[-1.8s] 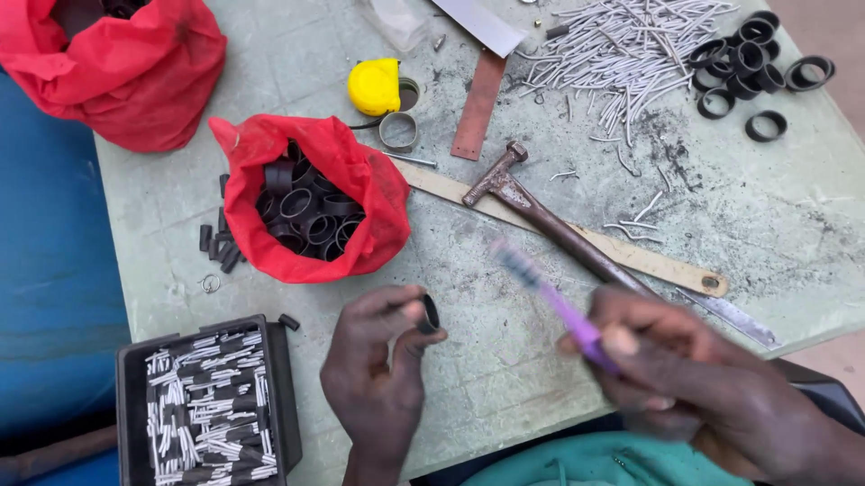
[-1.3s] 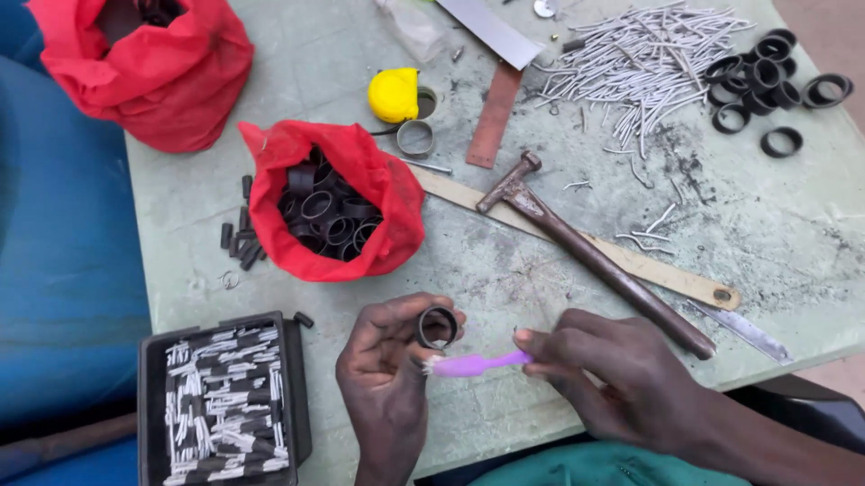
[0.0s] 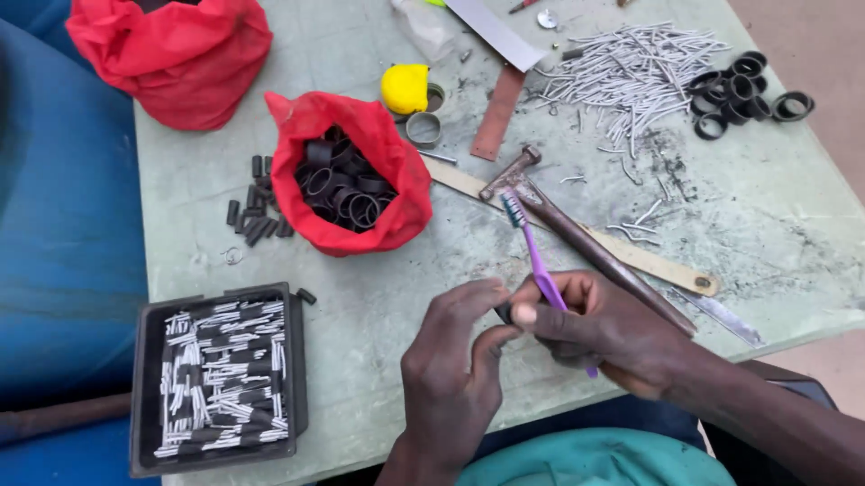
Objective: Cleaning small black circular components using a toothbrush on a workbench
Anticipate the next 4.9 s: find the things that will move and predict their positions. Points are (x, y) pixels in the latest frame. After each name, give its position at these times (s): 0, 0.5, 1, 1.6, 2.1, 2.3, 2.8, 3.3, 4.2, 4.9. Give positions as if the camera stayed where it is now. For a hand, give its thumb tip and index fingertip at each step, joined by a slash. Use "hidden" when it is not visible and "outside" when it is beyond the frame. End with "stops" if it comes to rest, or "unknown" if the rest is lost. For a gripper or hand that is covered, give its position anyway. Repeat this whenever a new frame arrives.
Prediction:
purple toothbrush: (538, 267) (528, 262) (527, 290) (556, 282) (516, 299) (520, 269) (530, 277) (520, 293) (523, 302) (515, 304)
small black ring: (506, 312) (471, 296) (466, 290) (457, 282) (441, 282) (449, 286) (450, 283) (459, 292) stops
left hand: (505, 316)/(505, 294) (457, 310)/(466, 278) (456, 298)/(468, 273) (452, 297)/(454, 271) (428, 299)/(433, 271) (437, 302)/(442, 275) (436, 294)/(442, 261) (464, 303)/(463, 268) (465, 304)/(466, 274) (468, 301)/(474, 271)
right hand: (517, 315)/(519, 323) (539, 278)/(559, 289) (553, 289)/(555, 281) (590, 288)/(594, 315) (537, 301)/(544, 298) (538, 276)/(545, 286) (549, 291)/(558, 292) (541, 303)/(544, 301) (549, 308)/(539, 297) (542, 312)/(539, 295)

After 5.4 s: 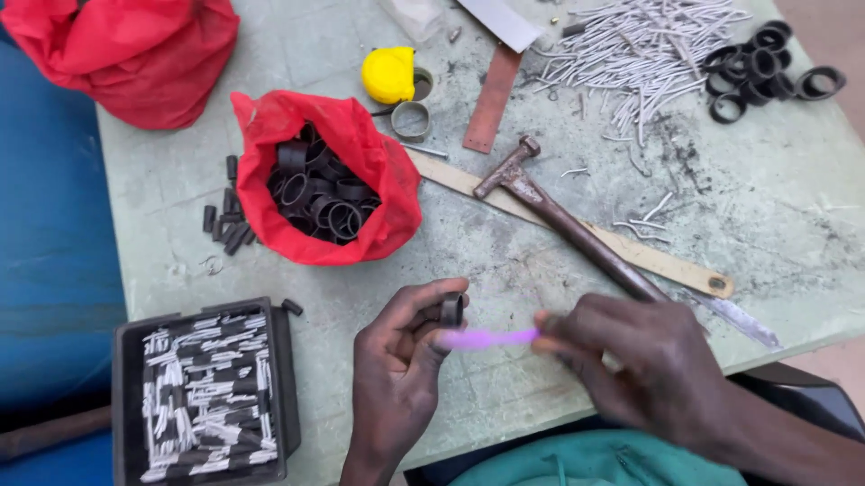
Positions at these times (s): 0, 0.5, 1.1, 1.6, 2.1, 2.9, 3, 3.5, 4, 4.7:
purple toothbrush: (511, 337) (534, 304) (560, 236) (554, 257) (526, 308) (529, 305) (525, 280) (531, 286) (526, 295) (527, 317)
small black ring: (453, 309) (455, 310) (450, 255) (452, 274) (465, 292) (466, 288) (473, 297) (430, 280) (441, 281) (463, 291)
left hand: (451, 328)/(464, 282) (465, 326)/(468, 281) (424, 305)/(420, 258) (452, 289)/(449, 250) (472, 302)/(467, 269) (459, 310)/(461, 268) (466, 313)/(465, 271) (425, 295)/(423, 269) (435, 301)/(440, 265) (463, 303)/(464, 267)
right hand: (539, 350)/(531, 321) (559, 321)/(558, 316) (574, 258)/(579, 255) (574, 269)/(560, 248) (553, 323)/(531, 318) (574, 316)/(564, 324) (568, 292)/(547, 298) (562, 304)/(547, 291) (559, 308)/(549, 290) (565, 333)/(565, 364)

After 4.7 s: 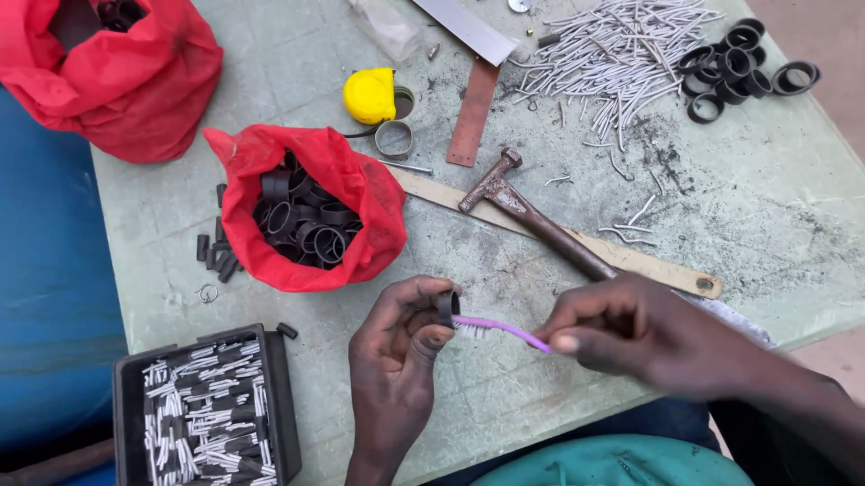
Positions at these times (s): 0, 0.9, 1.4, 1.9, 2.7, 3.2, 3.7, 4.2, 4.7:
purple toothbrush: (514, 331) (682, 125) (725, 101) (540, 257) (519, 317) (512, 311) (520, 316) (516, 315) (523, 299)
small black ring: (447, 309) (294, 260) hidden hidden hidden hidden hidden hidden hidden
small black ring: (704, 108) (704, 108) (704, 108) (515, 318) (456, 318) (447, 317) (450, 310) (455, 324) (441, 316)
left hand: (445, 322)/(448, 285) (305, 279)/(269, 243) (453, 311)/(457, 281) (517, 334)/(518, 308) (476, 335)/(456, 300) (469, 330)/(451, 295) (477, 336)/(451, 292) (464, 332)/(428, 259) (459, 335)/(445, 299)
right hand: (551, 346)/(554, 376) (698, 142)/(699, 139) (719, 130)/(718, 106) (523, 325)/(537, 345) (557, 315)/(535, 304) (556, 311)/(536, 297) (549, 336)/(535, 312) (552, 330)/(540, 298) (560, 316)/(545, 308)

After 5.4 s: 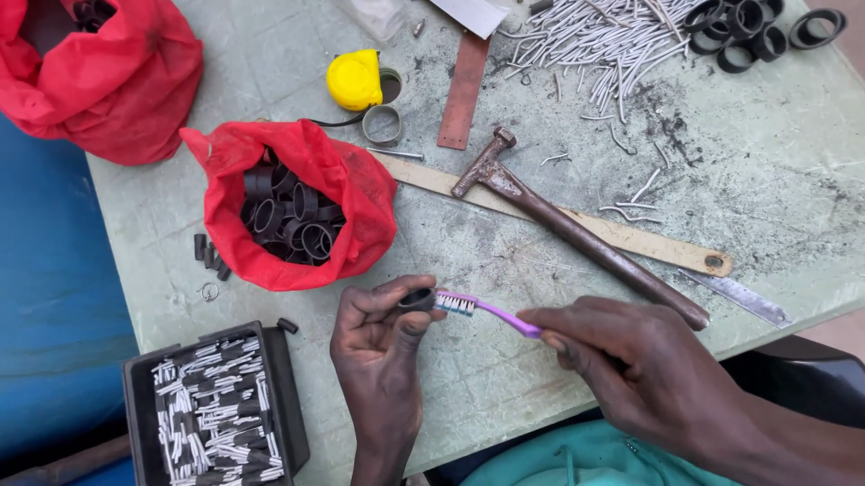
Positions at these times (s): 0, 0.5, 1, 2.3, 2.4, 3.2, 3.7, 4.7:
purple toothbrush: (503, 315) (512, 259) (506, 296) (493, 299) (499, 283) (594, 240) (496, 341) (728, 41)
small black ring: (416, 300) (428, 310) (418, 303) (441, 314) (434, 308) (433, 307) (419, 320) hidden
left hand: (421, 312)/(397, 304) (446, 335)/(408, 335) (428, 325)/(399, 336) (435, 341)/(439, 289) (432, 330)/(437, 287) (451, 327)/(420, 297) (428, 346)/(420, 309) (490, 345)/(489, 326)
right hand: (551, 345)/(517, 317) (561, 276)/(530, 261) (559, 320)/(520, 295) (539, 312)/(519, 292) (551, 302)/(534, 286) (658, 275)/(636, 300) (533, 345)/(536, 353) (750, 65)/(732, 55)

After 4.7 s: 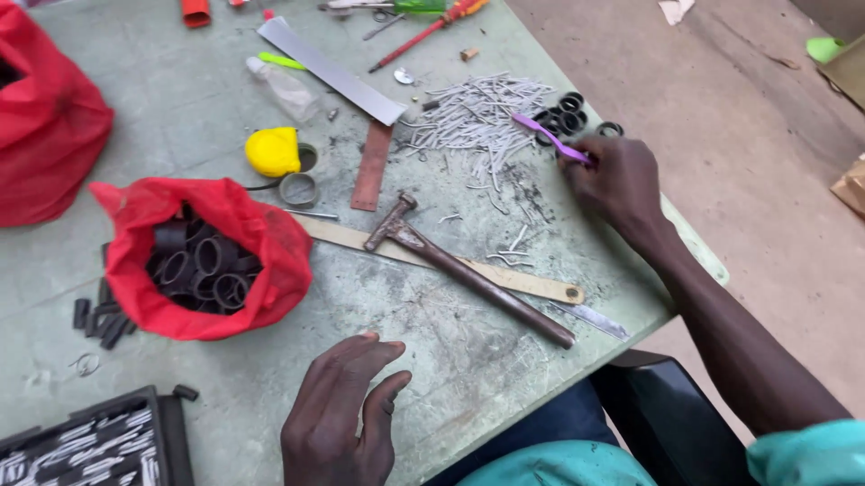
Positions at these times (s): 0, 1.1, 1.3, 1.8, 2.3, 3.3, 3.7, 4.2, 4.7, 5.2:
purple toothbrush: (554, 140) (401, 329) (403, 356) (397, 324) (404, 333) (396, 342) (397, 333) (410, 336) (398, 350) (394, 332)
small black ring: hidden (348, 352) (346, 350) (352, 344) (345, 344) (340, 342) (345, 354) (346, 348) (324, 359) (302, 367)
left hand: (398, 370)/(396, 352) (350, 358)/(350, 329) (349, 356)/(345, 331) (345, 364)/(360, 330) (333, 354)/(356, 322) (338, 361)/(346, 323) (339, 364)/(353, 325) (338, 354)/(358, 329) (336, 362)/(318, 361) (333, 380)/(308, 389)
right hand: (570, 156)/(558, 149) (439, 311)/(420, 307) (430, 367)/(419, 371) (430, 324)/(409, 320) (441, 324)/(425, 307) (426, 348)/(412, 335) (436, 335)/(421, 329) (434, 347)/(434, 361) (424, 359)/(413, 343) (423, 355)/(408, 336)

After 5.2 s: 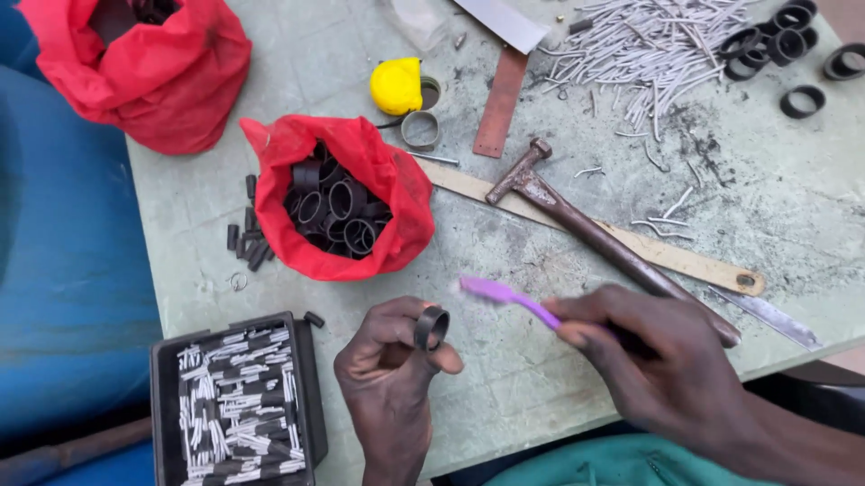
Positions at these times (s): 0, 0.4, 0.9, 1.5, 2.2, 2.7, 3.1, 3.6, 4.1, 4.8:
purple toothbrush: (527, 304) (536, 313) (513, 348) (549, 267) (528, 300) (526, 314) (526, 342) (518, 302) (572, 230) outside
small black ring: (431, 328) (428, 313) (448, 324) (451, 317) (466, 320) (460, 319) (467, 324) (465, 318) (441, 309) hidden
left hand: (454, 340)/(430, 345) (436, 335)/(418, 341) (466, 348)/(432, 298) (458, 344)/(435, 304) (454, 330)/(464, 304) (448, 320)/(464, 304) (473, 338)/(463, 304) (456, 334)/(459, 301) (442, 328)/(429, 289) (500, 344)/(503, 315)
right hand: (562, 336)/(543, 309) (569, 327)/(562, 305) (554, 370)/(549, 394) (582, 290)/(576, 267) (581, 294)/(555, 280) (572, 318)/(552, 298) (564, 351)/(565, 378) (552, 316)/(540, 301) (600, 259)/(598, 233) outside

